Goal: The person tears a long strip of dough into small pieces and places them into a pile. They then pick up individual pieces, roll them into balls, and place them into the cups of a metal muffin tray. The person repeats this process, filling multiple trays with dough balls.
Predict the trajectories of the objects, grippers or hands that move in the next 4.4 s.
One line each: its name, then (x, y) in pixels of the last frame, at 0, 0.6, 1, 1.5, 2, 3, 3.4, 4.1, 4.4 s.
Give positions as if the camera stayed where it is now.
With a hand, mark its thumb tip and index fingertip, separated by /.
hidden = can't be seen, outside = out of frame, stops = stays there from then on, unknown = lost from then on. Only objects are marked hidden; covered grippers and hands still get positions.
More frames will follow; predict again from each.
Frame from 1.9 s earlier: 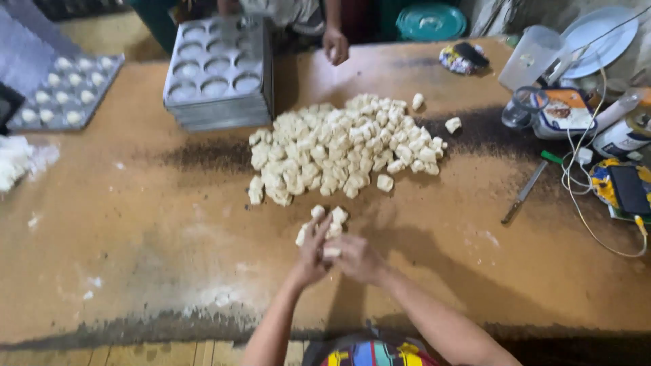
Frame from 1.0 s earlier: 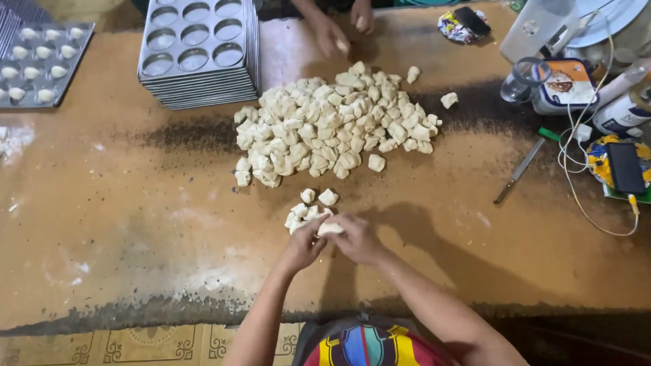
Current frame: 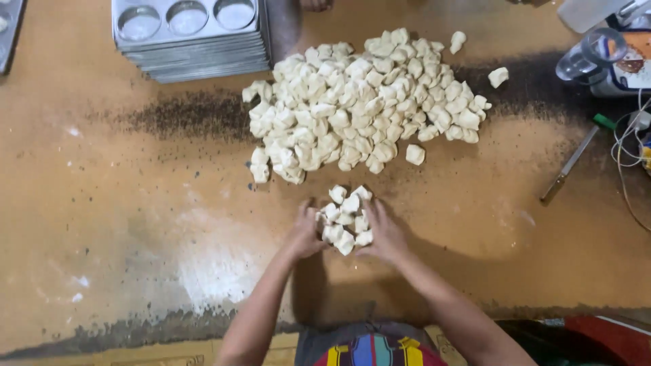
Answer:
handful of dough pieces: (346, 220) (438, 113) hidden hidden hidden hidden hidden hidden hidden
small dough scrap: hidden (375, 190) (524, 188) (542, 155) (542, 155) hidden hidden hidden hidden
left hand: (331, 249)/(320, 216) (391, 197)/(376, 185) (432, 301)/(424, 285) (420, 363)/(394, 338) outside/(345, 357) outside outside outside outside
right hand: (356, 256)/(363, 199) (412, 166)/(423, 143) (501, 184)/(511, 178) (450, 225)/(443, 208) (397, 235)/(390, 224) (260, 337)/(255, 331) outside outside outside

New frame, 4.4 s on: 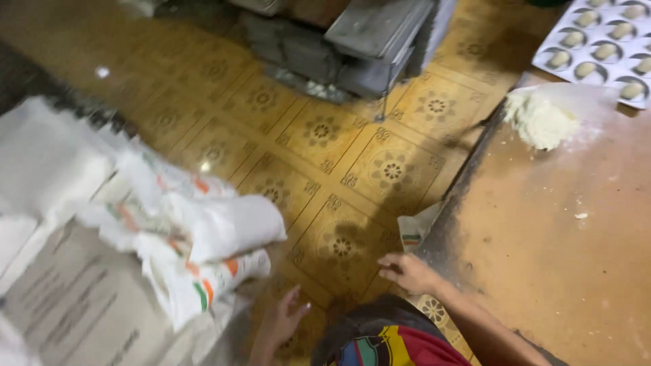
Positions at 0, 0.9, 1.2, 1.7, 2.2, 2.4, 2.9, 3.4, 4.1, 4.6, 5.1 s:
left hand: (307, 305)/(299, 287) (397, 72)/(395, 74) outside/(481, 0) outside outside outside outside outside outside outside outside
right hand: (380, 274)/(377, 263) (437, 41)/(436, 44) outside/(507, 0) outside outside outside outside outside outside outside outside

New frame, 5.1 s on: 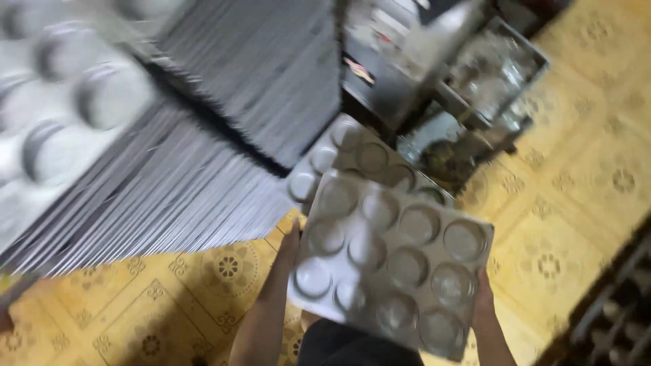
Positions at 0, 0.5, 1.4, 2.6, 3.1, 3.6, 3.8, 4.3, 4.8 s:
stack of metal muffin trays: (392, 264) outside outside outside outside outside outside outside outside
left hand: (294, 219)/(303, 234) outside outside outside outside outside outside outside outside
right hand: (480, 267)/(464, 260) (306, 270)/(305, 273) outside outside outside outside outside outside outside

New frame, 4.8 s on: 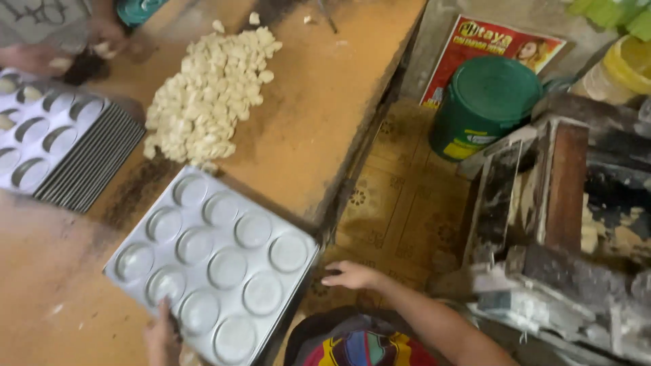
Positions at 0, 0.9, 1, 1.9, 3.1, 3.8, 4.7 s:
left hand: (166, 294)/(153, 319) (328, 67)/(320, 58) (334, 61)/(328, 55) outside outside outside outside
right hand: (322, 276)/(323, 266) (423, 111)/(427, 113) (417, 91)/(419, 92) outside outside outside (379, 15)/(375, 9)

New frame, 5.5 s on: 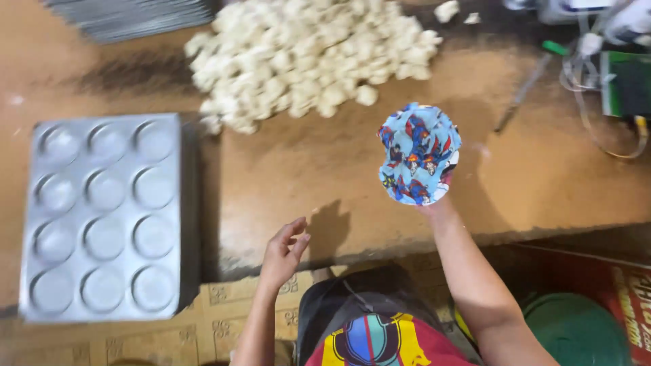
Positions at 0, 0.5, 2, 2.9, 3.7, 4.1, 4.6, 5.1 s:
round yellow and blue cloth pad: (418, 155) (306, 180) (311, 207) (508, 94) stops
dough ball: hidden hidden hidden (288, 156) (311, 160) hidden hidden hidden
dough ball: (366, 96) (366, 96) (366, 96) (366, 96) (357, 155) hidden hidden hidden
left hand: (309, 237)/(307, 219) (244, 271)/(240, 255) (37, 216)/(28, 219) (292, 166)/(284, 148) (328, 158)/(321, 159) (329, 134)/(323, 134) (327, 154)/(327, 146) (310, 174)/(307, 171)
right hand: (413, 169)/(412, 160) (277, 185)/(286, 178) (282, 210)/(289, 206) (378, 99)/(386, 87) (338, 148)/(345, 148) (349, 124)/(353, 121) (342, 140)/(343, 133) (348, 163)/(343, 155)

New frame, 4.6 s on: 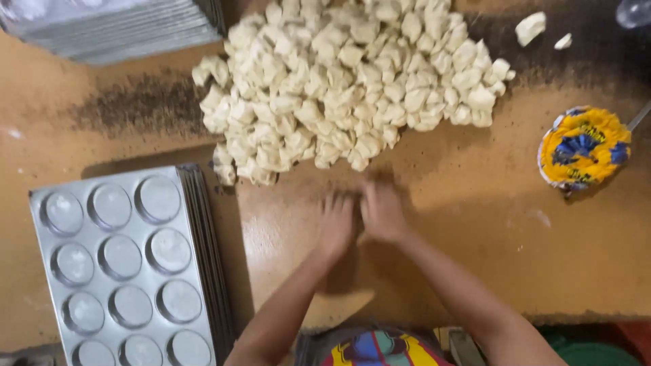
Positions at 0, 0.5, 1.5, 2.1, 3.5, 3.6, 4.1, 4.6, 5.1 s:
dough ball: hidden hidden (122, 201) (113, 212) stops
dough ball: hidden hidden hidden (308, 240) hidden hidden hidden (318, 213) (155, 256)
left hand: (349, 211)/(349, 199) (329, 234)/(325, 229) (130, 204)/(120, 199) (270, 235)/(255, 224) (338, 188)/(332, 186) (343, 201)/(339, 198) (319, 234)/(317, 229) (292, 252)/(292, 233) (154, 245)/(124, 236)
right hand: (367, 195)/(369, 187) (372, 223)/(367, 212) (154, 210)/(141, 174) (293, 258)/(300, 231) (373, 180)/(377, 173) (365, 199)/(367, 191) (383, 198)/(384, 188) (320, 221)/(316, 198) (231, 189)/(226, 185)

